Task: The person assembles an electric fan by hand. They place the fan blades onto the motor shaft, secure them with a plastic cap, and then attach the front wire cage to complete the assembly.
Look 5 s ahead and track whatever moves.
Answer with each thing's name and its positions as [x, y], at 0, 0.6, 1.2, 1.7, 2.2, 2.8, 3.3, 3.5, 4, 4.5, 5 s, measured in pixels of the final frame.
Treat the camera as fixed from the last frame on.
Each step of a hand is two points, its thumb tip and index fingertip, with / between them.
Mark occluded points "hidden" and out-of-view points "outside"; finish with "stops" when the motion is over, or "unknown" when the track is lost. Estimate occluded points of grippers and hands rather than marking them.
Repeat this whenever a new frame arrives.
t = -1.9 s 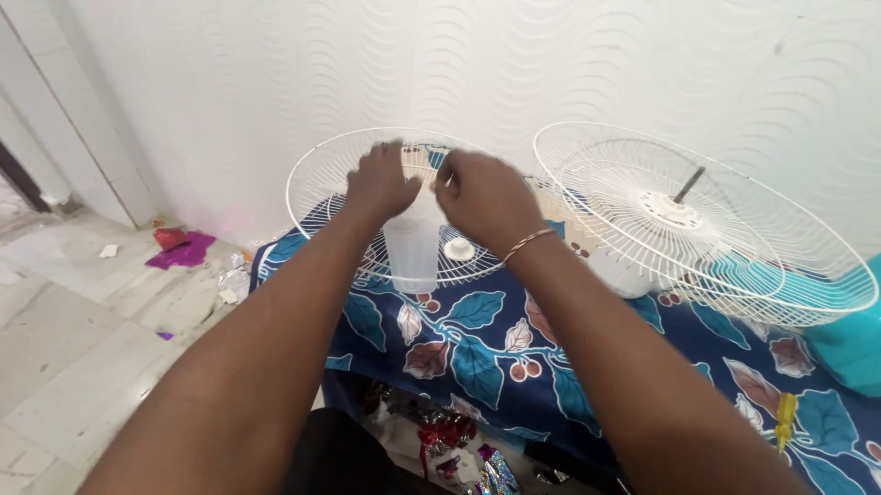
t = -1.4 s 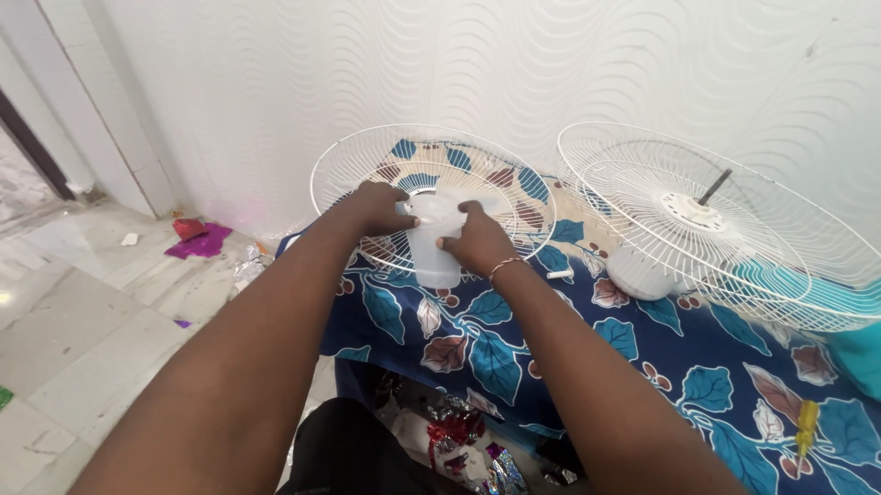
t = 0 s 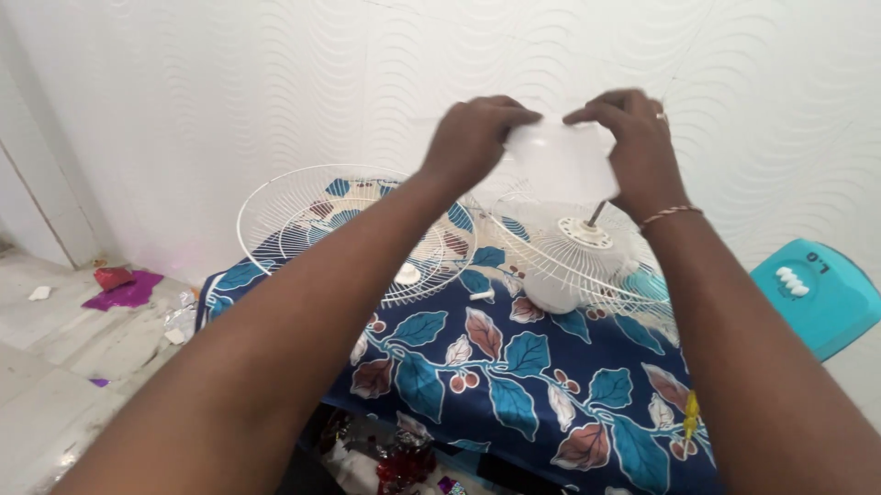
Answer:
translucent plastic fan blade: [557, 148] [627, 167] [624, 180] [608, 204] [607, 183] [611, 174] [613, 173] [617, 172] [607, 179] [609, 190] [607, 191]
left hand: [508, 126]/[539, 117] [593, 175]/[603, 166] [594, 174]/[609, 174] [576, 194]/[598, 193] [575, 193]/[582, 164] [582, 181]/[587, 161] [586, 172]/[590, 166] [586, 166]/[592, 160] [566, 174]/[572, 173] [481, 101]/[487, 96] [565, 189]/[599, 177]
right hand: [571, 159]/[571, 122] [638, 187]/[644, 181] [641, 190]/[633, 175] [630, 216]/[621, 196] [636, 204]/[639, 194] [638, 205]/[640, 192] [634, 206]/[639, 191] [636, 206]/[639, 190] [628, 207]/[630, 190] [614, 212]/[614, 182] [603, 215]/[616, 166]

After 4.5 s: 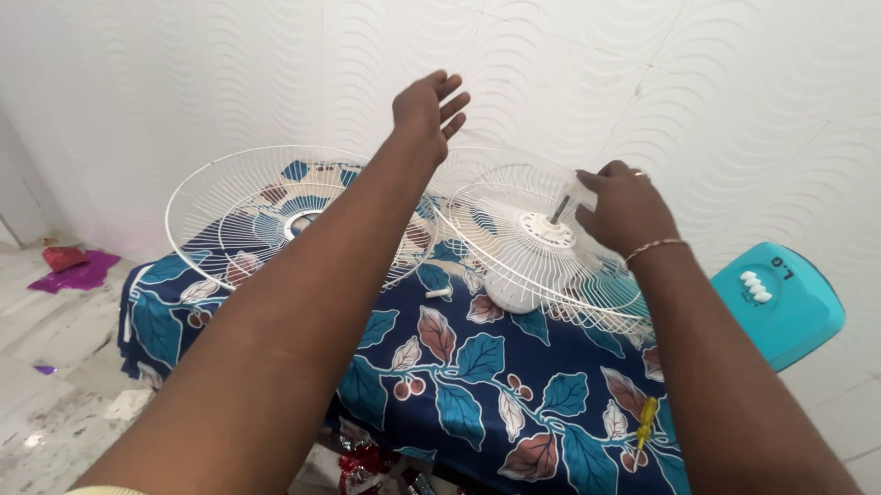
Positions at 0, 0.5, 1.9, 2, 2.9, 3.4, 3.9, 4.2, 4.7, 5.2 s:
translucent plastic fan blade: [573, 188] [570, 189] [564, 216] [565, 218] [544, 199] [542, 199] stops
white plastic blade cap: hidden hidden hidden hidden [365, 266] [361, 270] [358, 273] [356, 275] [327, 161] [448, 121]
left hand: [435, 81]/[444, 75] [527, 184]/[566, 172] [539, 195]/[548, 189] [549, 203]/[546, 194] [424, 133]/[430, 120] [354, 264]/[354, 254] [353, 272]/[364, 261] [359, 254]/[359, 252] [333, 160]/[319, 151] [450, 125]/[431, 107]
right hand: [580, 211]/[581, 177] [568, 214]/[584, 159] [602, 208]/[568, 187] [593, 207]/[568, 187] [554, 193]/[572, 189] stops

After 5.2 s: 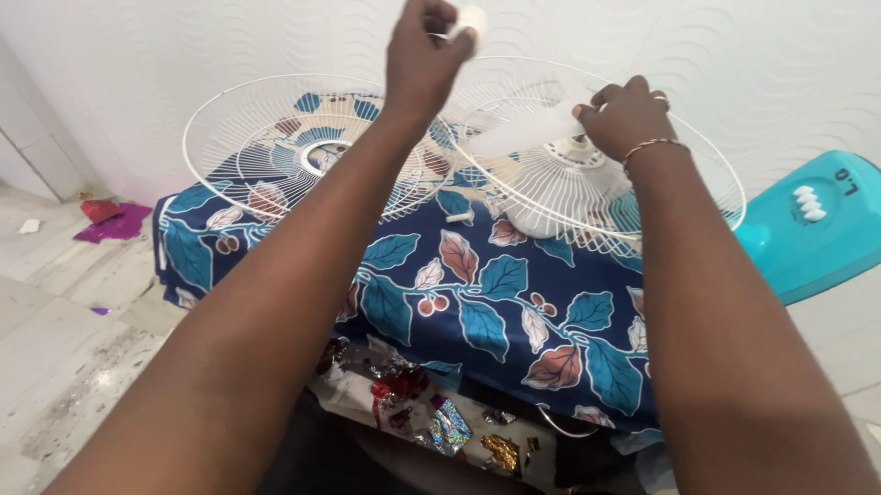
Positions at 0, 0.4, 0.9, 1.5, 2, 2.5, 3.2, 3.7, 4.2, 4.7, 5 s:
translucent plastic fan blade: [560, 124] [557, 128] [567, 122] [576, 128] [579, 125] [575, 127] [585, 117] stops
white plastic blade cap: [471, 22] [591, 87] [612, 87] [599, 99] [599, 97] [593, 98] [602, 88] [600, 91] stops
left hand: [471, 35]/[451, 17] [581, 92]/[580, 67] [593, 101]/[593, 84] [591, 118]/[585, 102] [589, 124]/[585, 98] [588, 123]/[586, 98] [575, 126]/[588, 95] [577, 125]/[586, 95] [578, 128]/[586, 92] [580, 128]/[579, 99] [578, 128]/[577, 98]
right hand: [576, 115]/[596, 109] [568, 119]/[594, 112] [575, 117]/[597, 92] [596, 112]/[604, 112] [595, 109]/[607, 111] [597, 111]/[596, 106] [613, 94]/[601, 106] [607, 98]/[599, 99] stops

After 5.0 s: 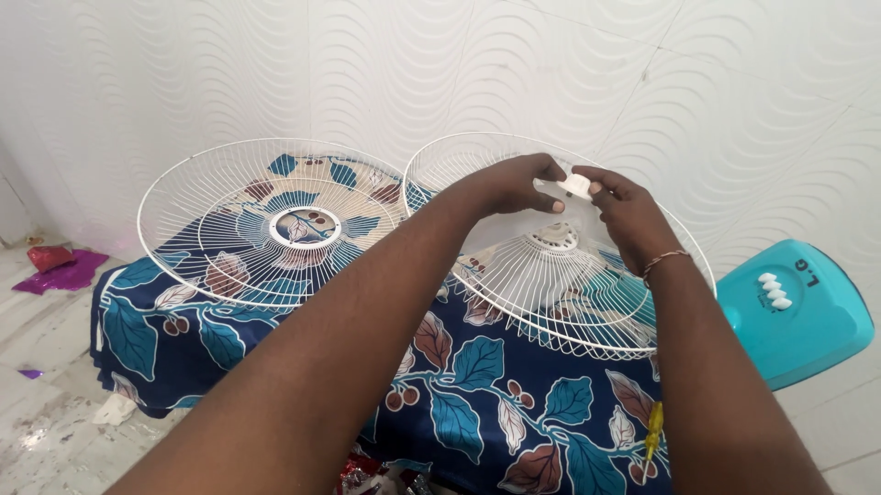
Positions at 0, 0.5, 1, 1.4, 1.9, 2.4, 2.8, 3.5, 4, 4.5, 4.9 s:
left hand: [561, 210]/[560, 177] [564, 212]/[567, 173] [560, 211]/[563, 159] [561, 211]/[555, 172] [564, 209]/[557, 172] [563, 209]/[562, 177] [564, 208]/[558, 162] [564, 207]/[567, 170] [567, 208]/[573, 167] [565, 209]/[557, 169] [566, 209]/[559, 164]
right hand: [589, 187]/[574, 176] [569, 200]/[580, 166] [576, 195]/[589, 176] [574, 195]/[595, 174] [582, 196]/[591, 170] [586, 197]/[594, 167] [582, 181]/[585, 171] [583, 184]/[571, 169] [583, 189]/[583, 172] [583, 193]/[594, 170] [588, 189]/[600, 167]

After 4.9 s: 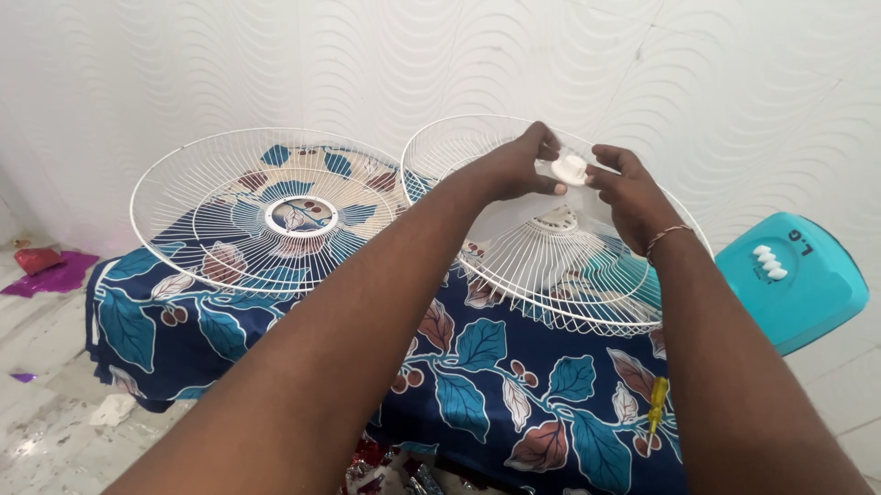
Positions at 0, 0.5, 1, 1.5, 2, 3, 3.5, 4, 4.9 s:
translucent plastic fan blade: [569, 190] [570, 193] [567, 191] [561, 193] [561, 190] [565, 194] [563, 197] [556, 198] [540, 205]
left hand: [561, 193]/[553, 149] [561, 195]/[553, 159] [562, 195]/[562, 158] [556, 197]/[556, 152] [558, 195]/[557, 153] [559, 196]/[561, 155] [558, 197]/[560, 154] [559, 197]/[559, 164] [542, 191]/[533, 161]
right hand: [583, 173]/[593, 151] [582, 172]/[594, 156] [581, 171]/[596, 158] [578, 172]/[592, 160] [578, 169]/[592, 162] [581, 179]/[591, 162] [579, 169]/[592, 163] [572, 176]/[577, 168] [547, 164]/[581, 188]

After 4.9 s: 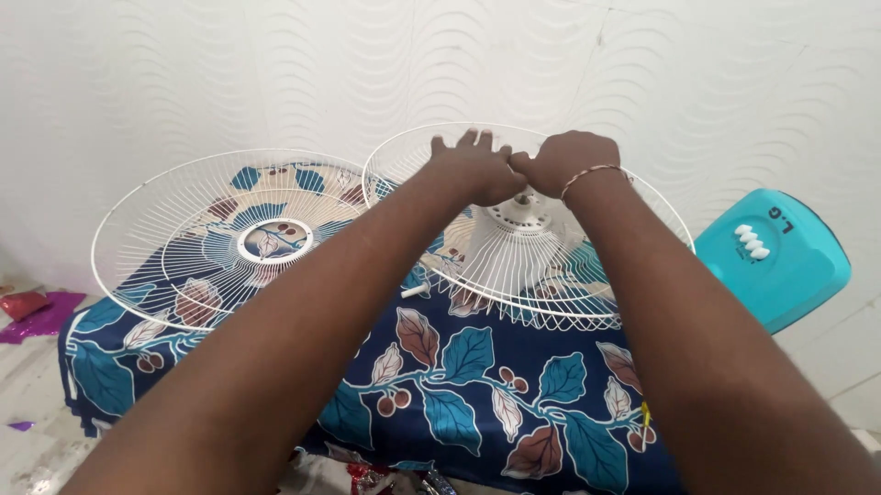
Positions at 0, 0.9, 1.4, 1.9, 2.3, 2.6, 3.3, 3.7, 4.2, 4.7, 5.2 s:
translucent plastic fan blade: [515, 201] [543, 209] [538, 208] [540, 208] [538, 202] [543, 211] [528, 201] [519, 199] [524, 202] [525, 224] [512, 222]
left hand: [514, 186]/[502, 155] [507, 178]/[505, 161] [510, 181]/[508, 161] [518, 196]/[497, 151] [516, 197]/[498, 151] [518, 200]/[503, 153] [541, 230]/[501, 168] [514, 231]/[508, 162] [515, 231]/[505, 153] [555, 245]/[535, 156] [524, 226]/[508, 136]
right hand: [515, 158]/[554, 179] [520, 160]/[549, 171] [512, 148]/[550, 166] [518, 150]/[554, 171] [518, 154]/[552, 171] [517, 155]/[542, 139] [535, 149]/[552, 164] [524, 150]/[559, 172] [524, 158]/[551, 162] [528, 145]/[555, 122] [525, 159]/[541, 171]

